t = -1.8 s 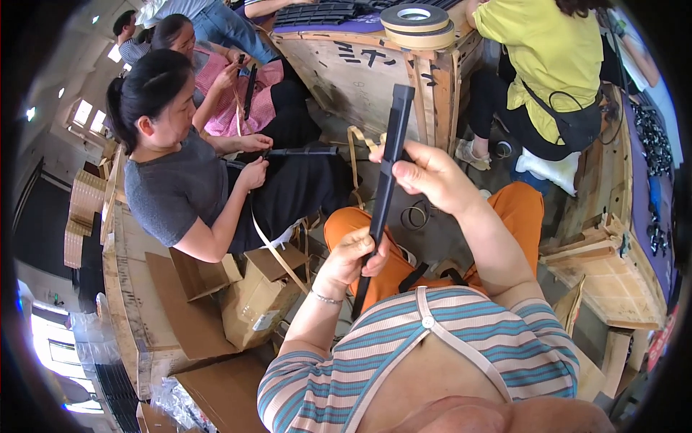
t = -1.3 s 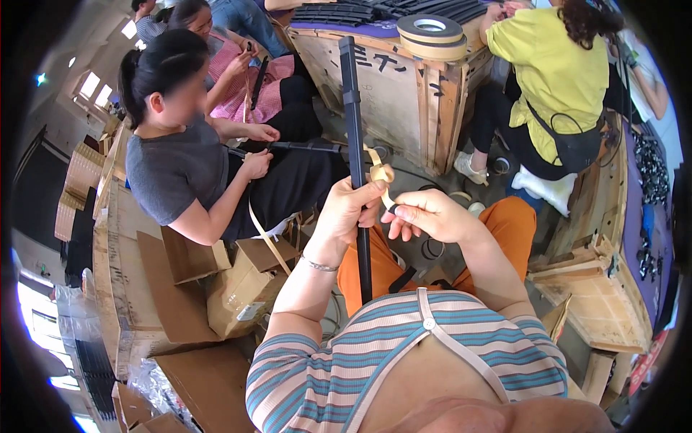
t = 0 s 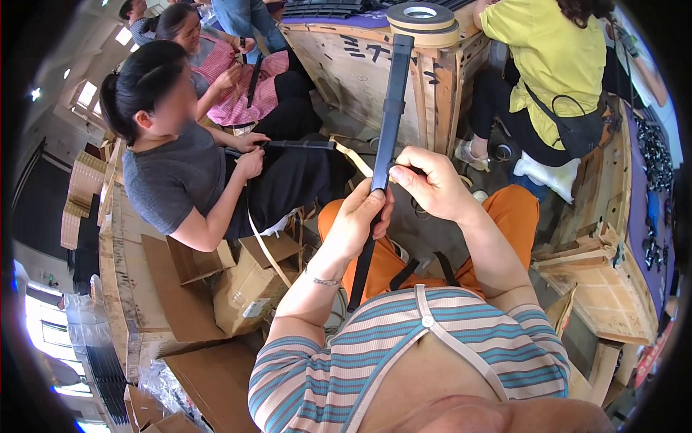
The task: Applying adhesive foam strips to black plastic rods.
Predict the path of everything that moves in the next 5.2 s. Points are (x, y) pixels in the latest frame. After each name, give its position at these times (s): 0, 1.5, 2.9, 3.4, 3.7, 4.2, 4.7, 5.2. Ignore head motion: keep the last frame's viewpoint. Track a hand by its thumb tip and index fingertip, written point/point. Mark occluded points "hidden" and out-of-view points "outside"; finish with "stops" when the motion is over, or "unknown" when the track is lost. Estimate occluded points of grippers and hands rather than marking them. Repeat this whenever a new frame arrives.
black plastic rod: (383, 168) (385, 167) (351, 174) (334, 179) (337, 179) (348, 183) (358, 181) (359, 172)
foam strip with yellow backing: (370, 171) (370, 170) (390, 177) (387, 185) (387, 183) (384, 176) (343, 172) (345, 149)
left hand: (379, 188)/(390, 197) (384, 188)/(394, 197) (344, 203)/(353, 207) (316, 211)/(346, 220) (319, 208)/(348, 220) (328, 203)/(350, 232) (334, 202)/(363, 227) (340, 194)/(352, 230)
right hand: (393, 171)/(402, 177) (390, 167)/(389, 174) (401, 181)/(410, 185) (409, 191)/(420, 195) (408, 188)/(418, 192) (400, 180)/(404, 179) (376, 186)/(372, 187) (379, 170)/(358, 162)

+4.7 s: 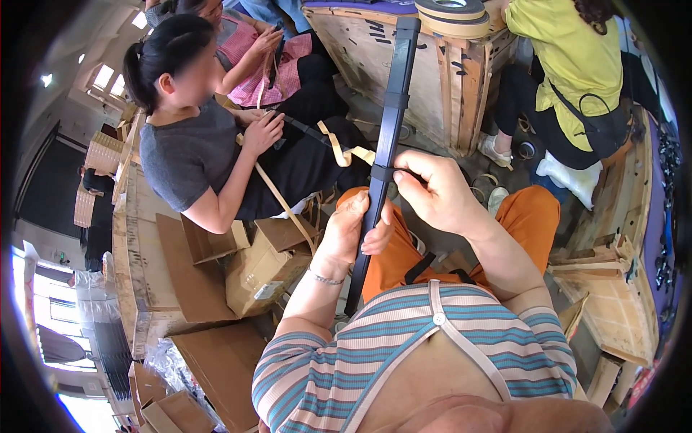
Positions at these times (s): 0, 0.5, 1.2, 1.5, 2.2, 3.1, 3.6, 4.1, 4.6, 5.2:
black plastic rod: (383, 169) (384, 159) (432, 168) (404, 149) (372, 137) (399, 131) (398, 131) (399, 131) (400, 137) (383, 142)
foam strip with yellow backing: (368, 158) (371, 134) (431, 119) (414, 159) (384, 204) (408, 185) (407, 186) (405, 184) (371, 187) (369, 180)
left hand: (356, 189)/(385, 217) (363, 181)/(374, 219) (390, 229)/(399, 251) (398, 205)/(407, 213) (394, 203)/(396, 210) (377, 201)/(396, 221) (378, 202)/(395, 221) (379, 201)/(397, 220) (386, 199)/(400, 217) (361, 191)/(389, 214)
right hand: (401, 175)/(397, 176) (405, 158)/(384, 149) (451, 137)/(435, 140) (429, 175)/(421, 183) (398, 222)/(395, 225) (406, 162)/(407, 172) (404, 165)/(406, 175) (401, 167)/(404, 178) (401, 162)/(406, 173) (392, 155)/(393, 171)

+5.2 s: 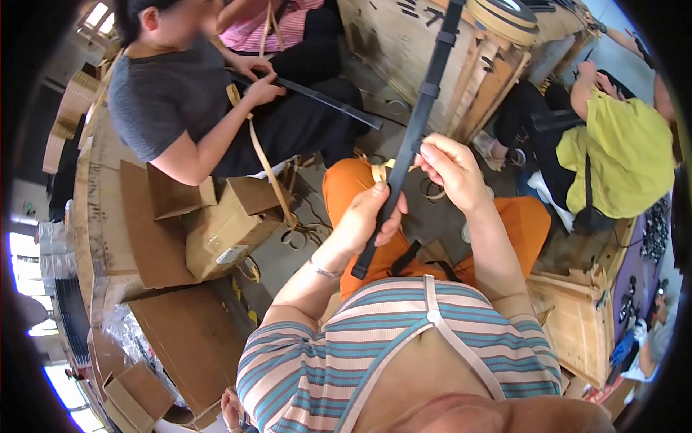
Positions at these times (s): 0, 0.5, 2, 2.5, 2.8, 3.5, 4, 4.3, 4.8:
black plastic rod: (415, 128) (429, 128) (436, 121) (424, 115) (430, 115) (417, 88) (425, 103) (434, 121) (410, 122)
foam strip with yellow backing: (391, 167) (422, 158) (436, 164) (442, 170) (441, 171) (428, 172) (433, 169) (436, 175) (438, 183)
left hand: (378, 177)/(402, 208) (388, 186)/(403, 212) (405, 192)/(404, 200) (393, 193)/(402, 198) (389, 204)/(411, 212) (369, 166)/(369, 163) (380, 169)/(386, 179) (386, 187)/(398, 199) (360, 186)/(385, 213)
right hand: (424, 146)/(420, 164) (433, 160)/(429, 170) (424, 155)/(426, 163) (460, 177)/(458, 179) (454, 176)/(454, 182) (443, 186)/(446, 190) (449, 177)/(450, 185) (452, 184)/(455, 188) (458, 194)/(462, 198)

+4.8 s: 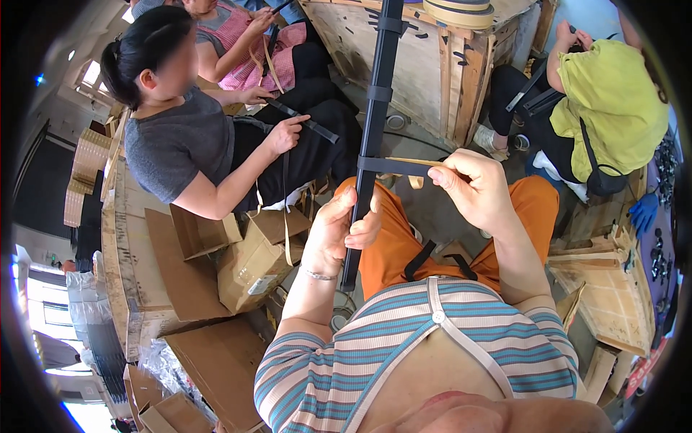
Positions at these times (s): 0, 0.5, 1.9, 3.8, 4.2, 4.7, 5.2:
black plastic rod: (375, 121) (378, 127) (421, 123) (389, 115) (391, 116) (396, 117) (432, 82)
foam strip with yellow backing: (414, 168) (405, 165) (397, 151) (404, 189) (401, 191) (396, 186) (375, 167)
left hand: (345, 185)/(373, 206) (349, 187)/(378, 217) (383, 183)/(401, 219) (375, 184)/(393, 188) (376, 185)/(393, 190) (380, 189)/(396, 195) (385, 190)/(379, 195)
right hand: (434, 173)/(442, 177) (419, 174)/(418, 163) (414, 167)/(396, 165) (405, 177)/(408, 187) (398, 179)/(400, 186) (392, 178)/(394, 183) (401, 169)/(406, 165)

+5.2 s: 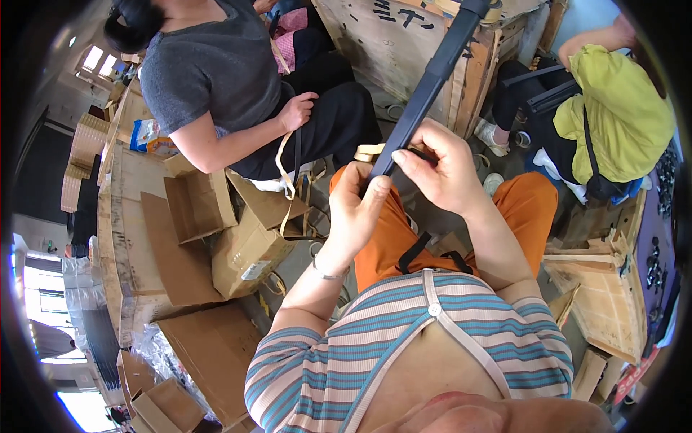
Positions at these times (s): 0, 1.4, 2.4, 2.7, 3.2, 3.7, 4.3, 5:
black plastic rod: (438, 70) (408, 66) (428, 62) (443, 66) (435, 72) (436, 70) (448, 78) (417, 71)
foam strip with yellow backing: (376, 152) (433, 158) (422, 157) (410, 160) (423, 150) (427, 157) (411, 145) (427, 167)
left hand: (385, 176)/(379, 181) (370, 164)/(391, 181) (381, 214)/(375, 220) (399, 173)/(396, 221) (391, 146)/(416, 182) (394, 146)/(417, 181) (408, 152)/(414, 194) (398, 138)/(417, 162)
right hand: (402, 155)/(407, 152) (450, 163)/(462, 171) (416, 165)/(417, 154) (418, 162)/(405, 150) (427, 159)/(431, 161) (432, 154)/(427, 157) (423, 154)/(412, 149) (435, 159)/(422, 156)

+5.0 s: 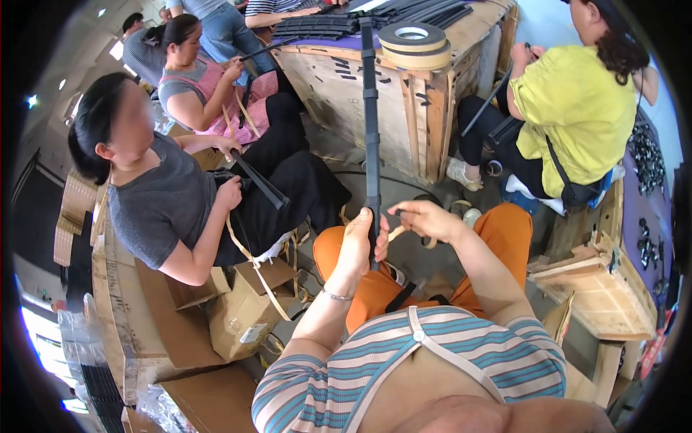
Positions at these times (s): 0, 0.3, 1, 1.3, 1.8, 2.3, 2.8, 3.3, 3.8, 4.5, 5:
black plastic rod: (372, 139) (350, 121) (351, 50) (354, 28) (340, 7) (336, 1) (338, 10) (341, 12) hidden hidden hidden
foam strip with yellow backing: (396, 225) (406, 230) (412, 203) (413, 200) (408, 195) (410, 197) (417, 196) (418, 195) (415, 197) stops
black plastic rod: hidden hidden hidden hidden hidden hidden hidden hidden (413, 9) (401, 4) (367, 22)
left hand: (363, 205)/(383, 225) (342, 184)/(365, 197) (340, 79)/(355, 90) (345, 44)/(355, 53) (339, 23)/(351, 25) (344, 9)/(354, 12) (370, 9)/(347, 14) (387, 9)/(387, 11) (388, 30)/(383, 26) (357, 13)/(357, 18) (335, 43)/(331, 56)
right hand: (402, 216)/(390, 215) (415, 219)/(404, 203) (425, 211)/(416, 198) (423, 212)/(415, 206) (423, 214)/(414, 208) (423, 213)/(415, 208) (423, 212)/(415, 208) (418, 213)/(412, 210) (420, 219)/(410, 214) (419, 219)/(412, 213) (416, 215)/(414, 209)

